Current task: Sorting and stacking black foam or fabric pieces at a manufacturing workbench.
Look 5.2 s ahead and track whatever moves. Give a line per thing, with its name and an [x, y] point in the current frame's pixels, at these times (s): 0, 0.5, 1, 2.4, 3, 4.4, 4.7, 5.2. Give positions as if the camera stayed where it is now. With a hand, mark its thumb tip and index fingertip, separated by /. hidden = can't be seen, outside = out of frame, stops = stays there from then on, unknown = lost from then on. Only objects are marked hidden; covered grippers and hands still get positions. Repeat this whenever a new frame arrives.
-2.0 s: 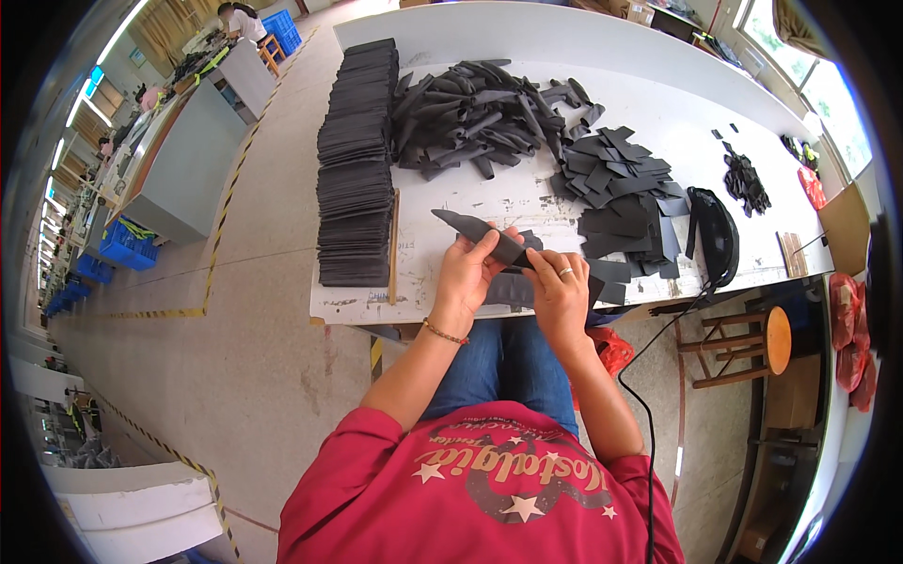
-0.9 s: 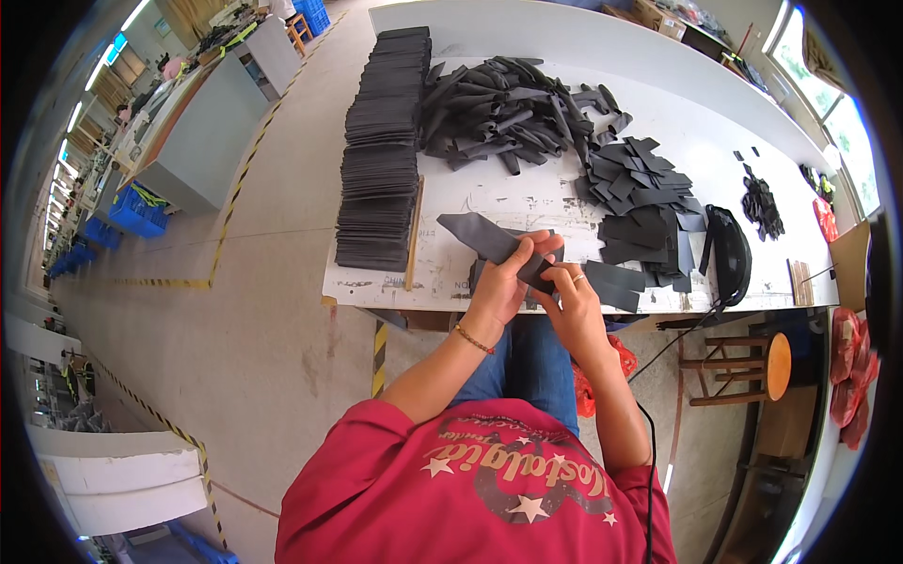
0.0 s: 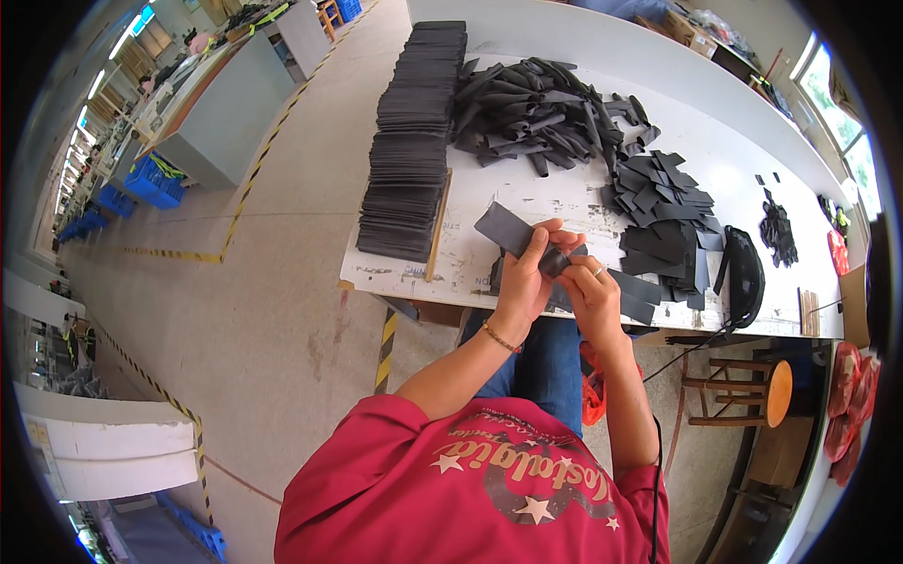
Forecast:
black fabric sleeve: [518, 238] [525, 238] [537, 255] [543, 256] [543, 256] hidden hidden hidden
black fabric sleeve: [516, 148] [516, 148] [516, 148] [516, 148] [518, 141] [554, 224] [551, 224] [536, 226]
flat black insert strip: hidden hidden hidden [622, 296] [615, 303] [587, 262] [596, 262] [575, 280]
left hand: [538, 228]/[558, 223] [521, 212]/[547, 201] [503, 228]/[511, 227] [493, 148]/[493, 158] [517, 150]/[513, 151] [554, 221]/[556, 218] [567, 232]/[563, 221] [570, 232]/[587, 233]
right hand: [564, 279]/[567, 274] [570, 266]/[573, 274] [576, 273]/[582, 272] [614, 298]/[623, 288] [611, 319]/[616, 306] [592, 278]/[601, 261] [591, 272]/[602, 251] [568, 283]/[582, 264]

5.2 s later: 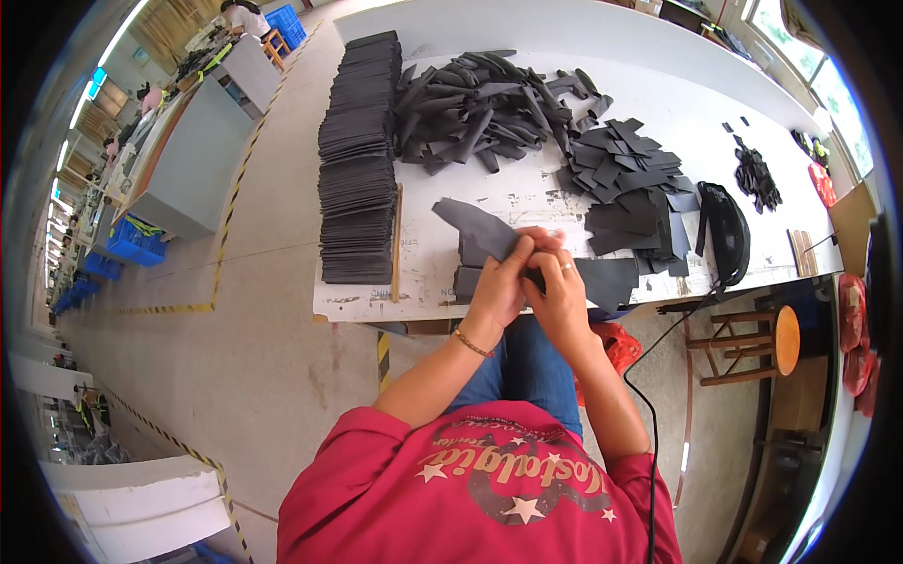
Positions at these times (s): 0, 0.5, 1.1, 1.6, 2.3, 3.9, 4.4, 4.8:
black fabric sleeve: [483, 231] [479, 239] [475, 238] [472, 239] [497, 252] [488, 256] [478, 257] [474, 261]
left hand: [518, 231]/[537, 228] [511, 234]/[531, 229] [492, 225]/[516, 215] [459, 212]/[485, 198] [459, 225]/[470, 212] [440, 229]/[443, 220] [441, 229]/[459, 219] [429, 230]/[447, 218]
right hand: [529, 282]/[538, 261] [535, 289]/[544, 272] [530, 273]/[534, 268] [548, 256]/[549, 260] [547, 254]/[545, 252] [534, 272]/[541, 256] [519, 275]/[525, 274] [521, 273]/[527, 261]

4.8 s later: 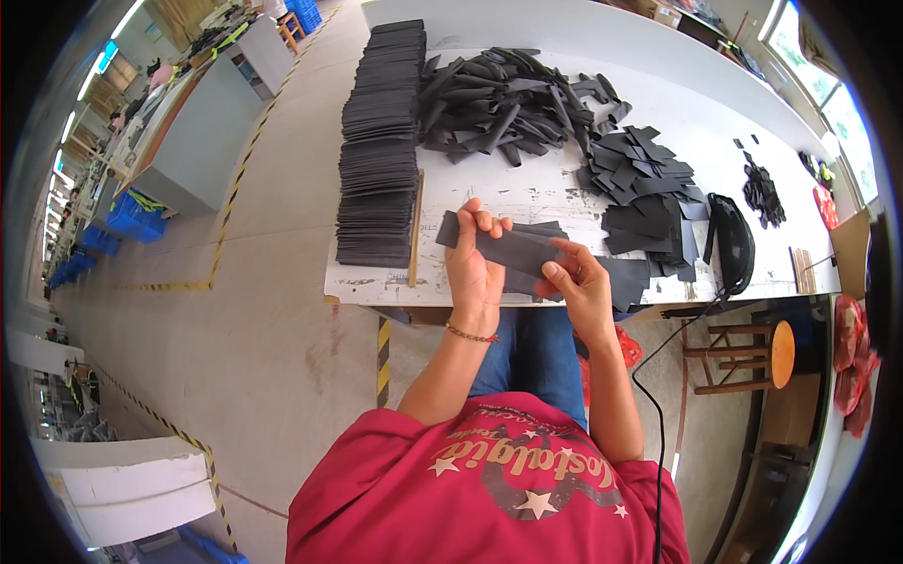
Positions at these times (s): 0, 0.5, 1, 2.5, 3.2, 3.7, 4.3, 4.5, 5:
black fabric sleeve: [502, 247] [495, 246] [511, 233] [532, 239] [525, 251] [525, 251] hidden hidden hidden
black fabric sleeve: hidden hidden hidden hidden [477, 109] [499, 136] [531, 190] [538, 200] [526, 211]
flat black insert strip: hidden hidden hidden hidden [591, 288] [628, 238] [596, 236] [593, 238] [608, 228]
left hand: [461, 212]/[479, 202] [455, 211]/[474, 199] [491, 230]/[498, 233] [497, 228]/[489, 228] [477, 97]/[481, 114] [500, 143]/[505, 141] [529, 200]/[541, 194] [533, 212]/[543, 202] [533, 208]/[541, 203]
right hand: [548, 262]/[553, 251] [540, 257]/[537, 257] [560, 269]/[551, 251] [571, 240]/[575, 238] [596, 314]/[603, 286] [629, 257]/[634, 241] [569, 243]/[586, 212] [573, 232]/[579, 226] [587, 226]/[584, 226]

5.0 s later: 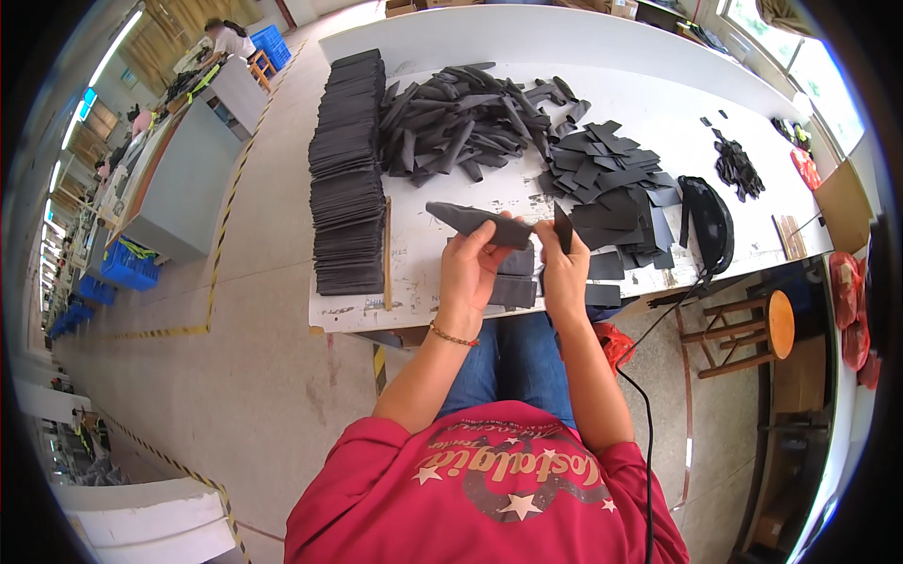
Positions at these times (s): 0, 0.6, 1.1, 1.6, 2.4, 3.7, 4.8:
black fabric sleeve: [480, 224] [462, 222] [471, 228] [440, 223] [452, 242] [446, 244] [481, 264]
flat black insert strip: [563, 228] [548, 262] [528, 244] [503, 256] [513, 274] hidden hidden
left hand: [486, 220]/[495, 214] [460, 215]/[477, 213] [476, 223]/[483, 214] [481, 220]/[487, 203] [489, 235]/[512, 228] [458, 228]/[481, 215] [427, 233]/[448, 224]
right hand: [540, 230]/[540, 231] [531, 284]/[543, 243] [531, 257]/[535, 236] [497, 271]/[511, 229] [515, 289]/[521, 274] [507, 272]/[506, 265] [524, 269]/[528, 266]

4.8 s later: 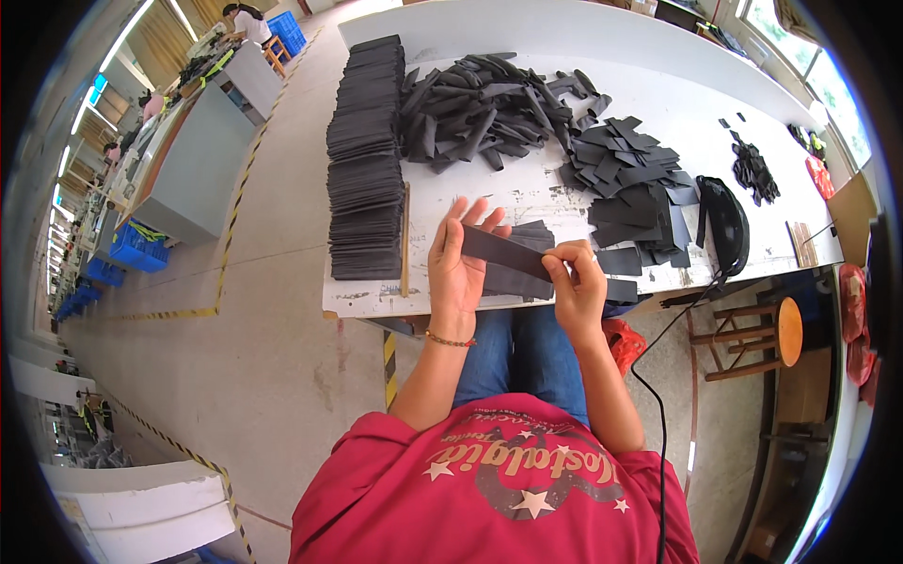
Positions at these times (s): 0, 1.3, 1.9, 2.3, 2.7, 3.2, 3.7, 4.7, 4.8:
black fabric sleeve: [477, 134] [477, 134] [477, 134] [482, 142] [489, 161] [482, 195] [495, 217] [482, 233] [469, 231]
flat black insert strip: hidden hidden [593, 289] [605, 289] [586, 244] [544, 256] [533, 247] [535, 273] [528, 264]
left hand: [449, 219]/[470, 211] [472, 224]/[472, 222] [454, 155]/[453, 157] [471, 152]/[466, 149] [484, 171]/[481, 179] [488, 196]/[489, 197] [503, 208]/[505, 209] [514, 224]/[526, 225] [496, 214]/[508, 215]
right hand: [546, 260]/[550, 257] [557, 248]/[554, 243] [594, 295]/[601, 274] [601, 302]/[597, 286] [579, 257]/[594, 248] [542, 274]/[548, 242] [544, 263]/[547, 239] [531, 280]/[540, 258] [538, 285]/[546, 263]

